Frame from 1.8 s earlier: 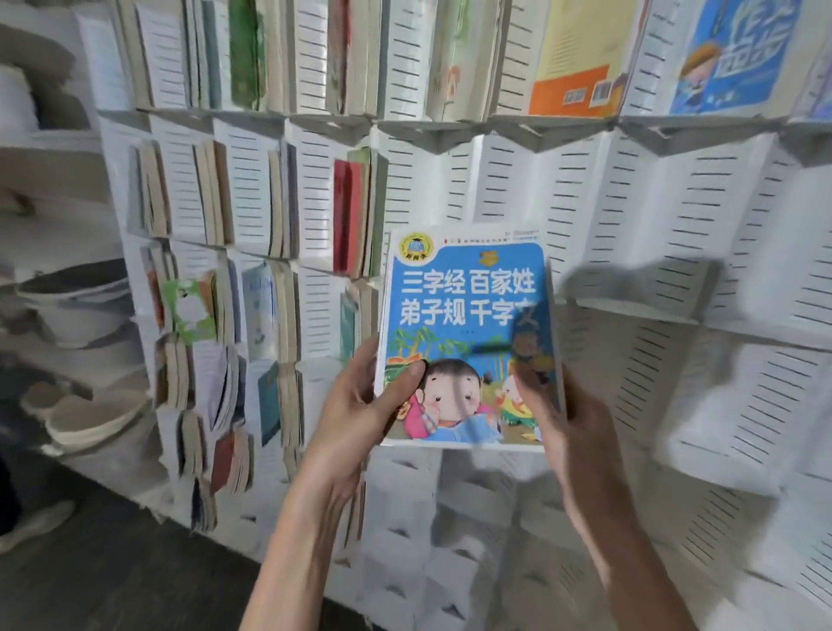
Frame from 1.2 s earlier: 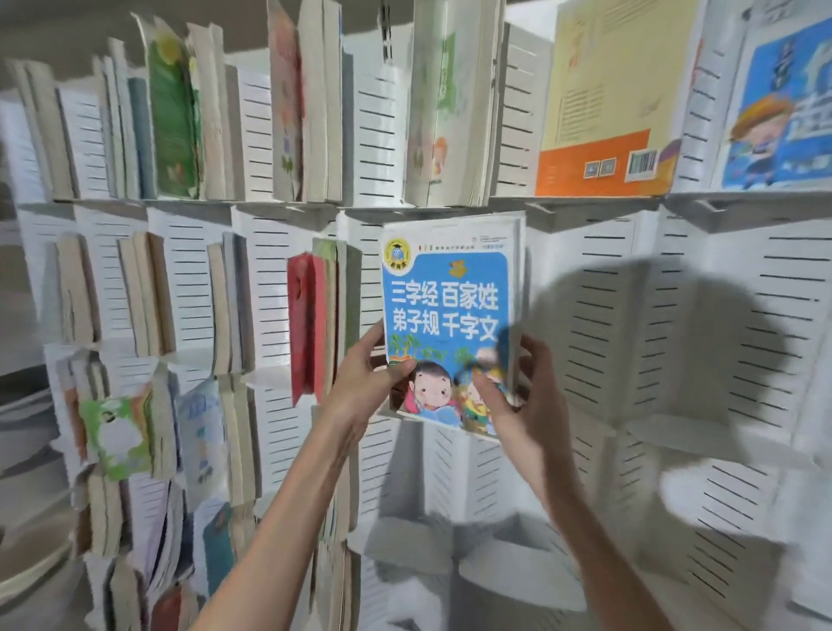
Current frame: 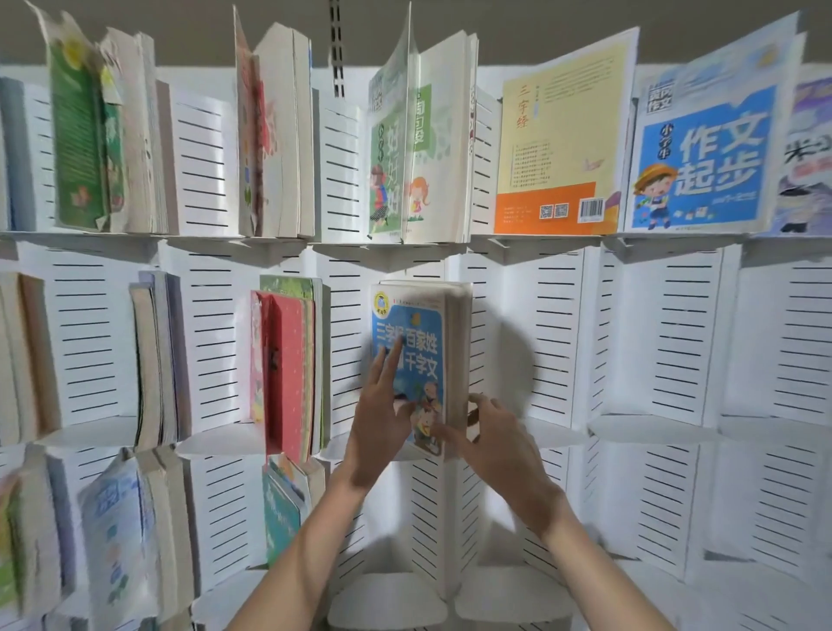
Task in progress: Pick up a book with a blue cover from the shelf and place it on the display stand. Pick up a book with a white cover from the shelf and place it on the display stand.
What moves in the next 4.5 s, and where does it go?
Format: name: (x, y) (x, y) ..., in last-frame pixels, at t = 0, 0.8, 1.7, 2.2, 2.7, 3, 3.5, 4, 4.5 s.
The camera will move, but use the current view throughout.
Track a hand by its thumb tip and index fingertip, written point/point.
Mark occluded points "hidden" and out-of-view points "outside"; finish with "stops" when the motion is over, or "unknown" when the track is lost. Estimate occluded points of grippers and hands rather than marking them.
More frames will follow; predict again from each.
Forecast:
blue Three Character Classic book: (417, 367) (427, 382) stops
left hand: (411, 404)/(397, 338) outside/(777, 625) unknown
right hand: (435, 420)/(460, 399) outside unknown

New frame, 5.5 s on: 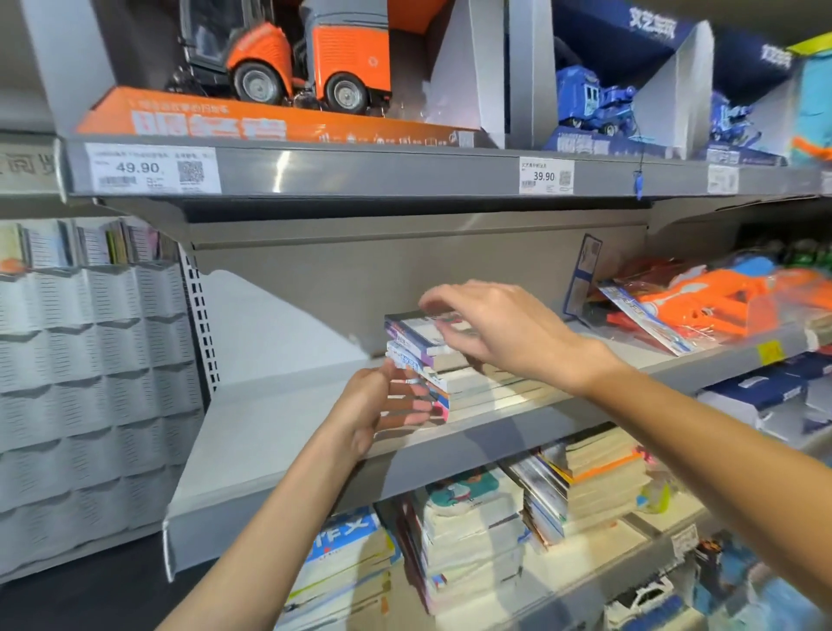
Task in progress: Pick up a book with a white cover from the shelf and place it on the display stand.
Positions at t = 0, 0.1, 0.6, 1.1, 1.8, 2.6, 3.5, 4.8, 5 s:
white idiom story book with blue cloud pattern: (435, 336) (444, 334) (456, 335) (434, 391) outside outside outside (0, 342) outside
left hand: (392, 363)/(421, 381) (394, 373)/(418, 383) (399, 341)/(424, 374) (413, 382)/(410, 369) outside/(72, 630) outside outside outside outside
right hand: (436, 327)/(431, 307) (445, 371)/(442, 327) (445, 369)/(452, 349) (491, 399)/(492, 351) outside/(212, 613) outside outside (16, 338)/(18, 335) (9, 327)/(11, 325)

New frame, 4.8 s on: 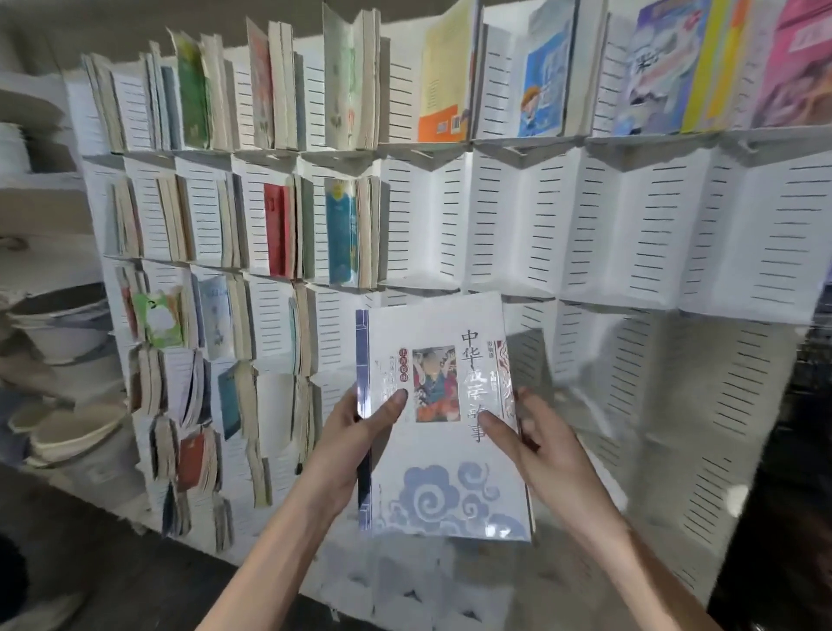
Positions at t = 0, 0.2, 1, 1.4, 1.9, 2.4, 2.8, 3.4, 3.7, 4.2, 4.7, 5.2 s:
white idiom story book with blue cloud pattern: (439, 416) (421, 339) (436, 220) (443, 228) (440, 225) stops
left hand: (411, 398)/(393, 388) (396, 333)/(391, 322) (434, 255)/(425, 205) (443, 259)/(436, 199) (441, 259)/(436, 198) (442, 291)/(442, 279) (578, 456)/(585, 437) unknown
right hand: (485, 420)/(485, 399) (447, 331)/(451, 321) (452, 227)/(461, 226) (455, 244)/(476, 228) (446, 251)/(481, 225) (489, 303)/(503, 283) (646, 513)/(684, 497) unknown

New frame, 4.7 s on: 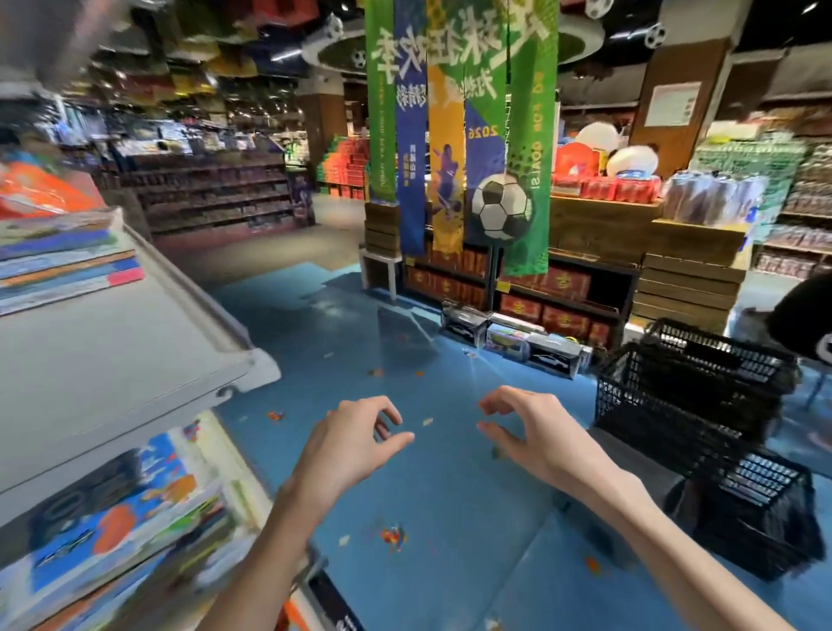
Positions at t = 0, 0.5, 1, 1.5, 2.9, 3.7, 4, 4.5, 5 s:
white and purple Cloud Factory book with gold medal: (52, 234) (52, 234) (52, 234) (52, 234) (100, 263) (316, 409) outside hidden hidden
left hand: (415, 435)/(397, 427) (368, 301)/(356, 299) (285, 238)/(266, 236) (186, 220)/(169, 226) (147, 228)/(126, 231) (368, 355)/(341, 380) (559, 573)/outside unknown
right hand: (481, 428)/(484, 414) (410, 293)/(410, 289) (293, 241)/(291, 238) (171, 222)/(155, 207) (242, 203)/(178, 208) (336, 330)/(318, 334) (415, 478)/(418, 498) unknown

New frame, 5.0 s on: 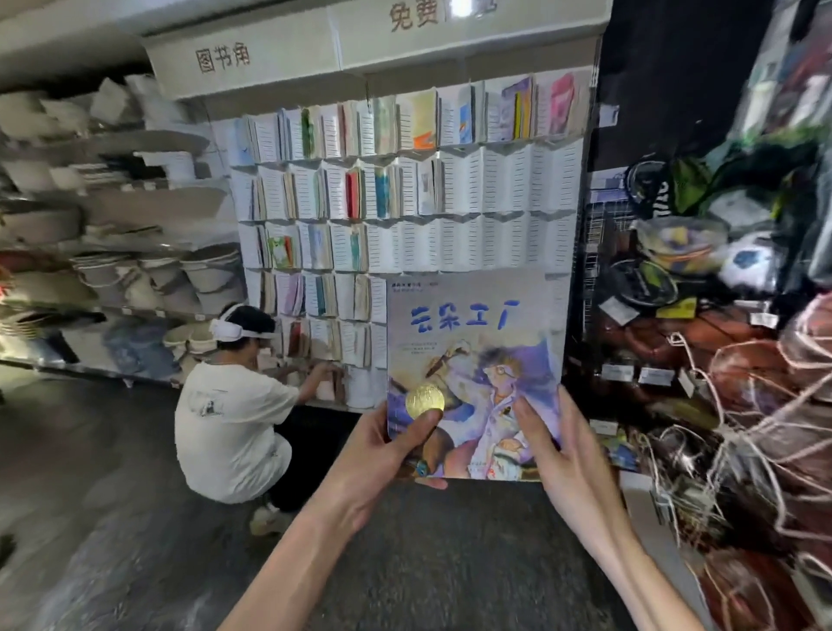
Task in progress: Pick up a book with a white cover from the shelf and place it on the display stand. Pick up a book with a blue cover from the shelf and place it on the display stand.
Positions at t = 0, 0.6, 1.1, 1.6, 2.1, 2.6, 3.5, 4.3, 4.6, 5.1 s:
white and purple Cloud Factory book with gold medal: (471, 375) (436, 257) (463, 226) (459, 199) (463, 180) (463, 180) (471, 177) (460, 180) hidden hidden
left hand: (438, 414)/(437, 426) (423, 274)/(421, 284) (451, 245)/(451, 243) (452, 215)/(451, 220) (458, 197)/(455, 193) (468, 202)/(463, 179) (472, 208)/(467, 183) (494, 236)/(493, 233) (538, 253)/(538, 250) (602, 398)/(610, 393)
right hand: (520, 406)/(519, 377) (458, 269)/(458, 260) (477, 239)/(479, 231) (472, 209)/(473, 206) (474, 188)/(476, 188) (471, 195)/(473, 195) (481, 203)/(486, 200) (513, 236)/(517, 232) (543, 255)/(553, 255) (593, 429)/(603, 426)

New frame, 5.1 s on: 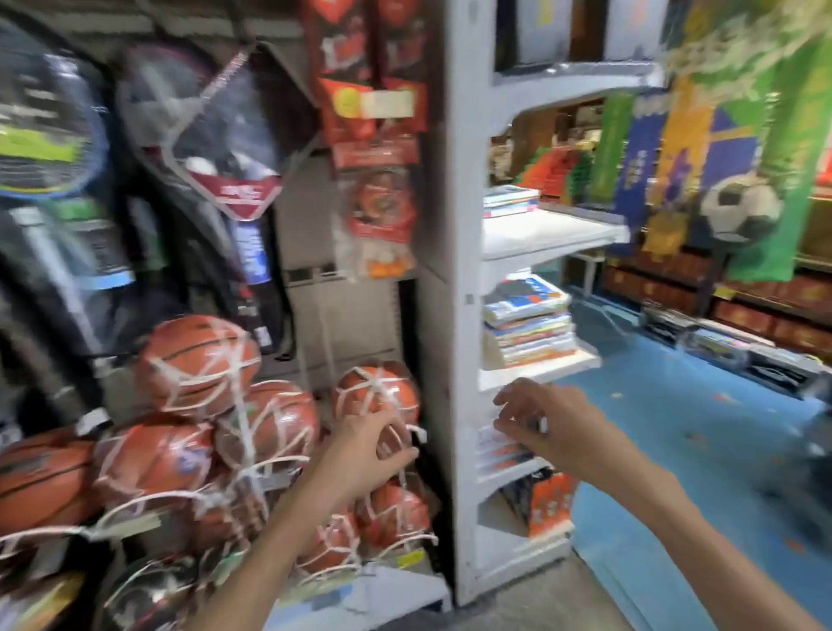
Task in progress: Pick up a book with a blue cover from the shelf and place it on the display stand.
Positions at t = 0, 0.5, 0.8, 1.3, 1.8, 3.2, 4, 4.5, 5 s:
blue composition book with cartoon child: (510, 195) (510, 195) (510, 195) (510, 195) (510, 195) (509, 192) (539, 192) (543, 185) (604, 206)
left hand: (415, 453)/(406, 446) (643, 383)/(634, 379) (674, 343)/(662, 340) (680, 278)/(669, 278) (630, 228)/(621, 229) (548, 194)/(549, 199) (544, 180)/(549, 183) (573, 169)/(560, 173) (639, 188)/(624, 193)
right hand: (499, 427)/(499, 415) (715, 373)/(716, 367) (723, 333)/(725, 329) (716, 275)/(715, 273) (647, 227)/(645, 225) (541, 200)/(530, 190) (582, 180)/(572, 176) (569, 179)/(557, 183) (622, 194)/(610, 195)

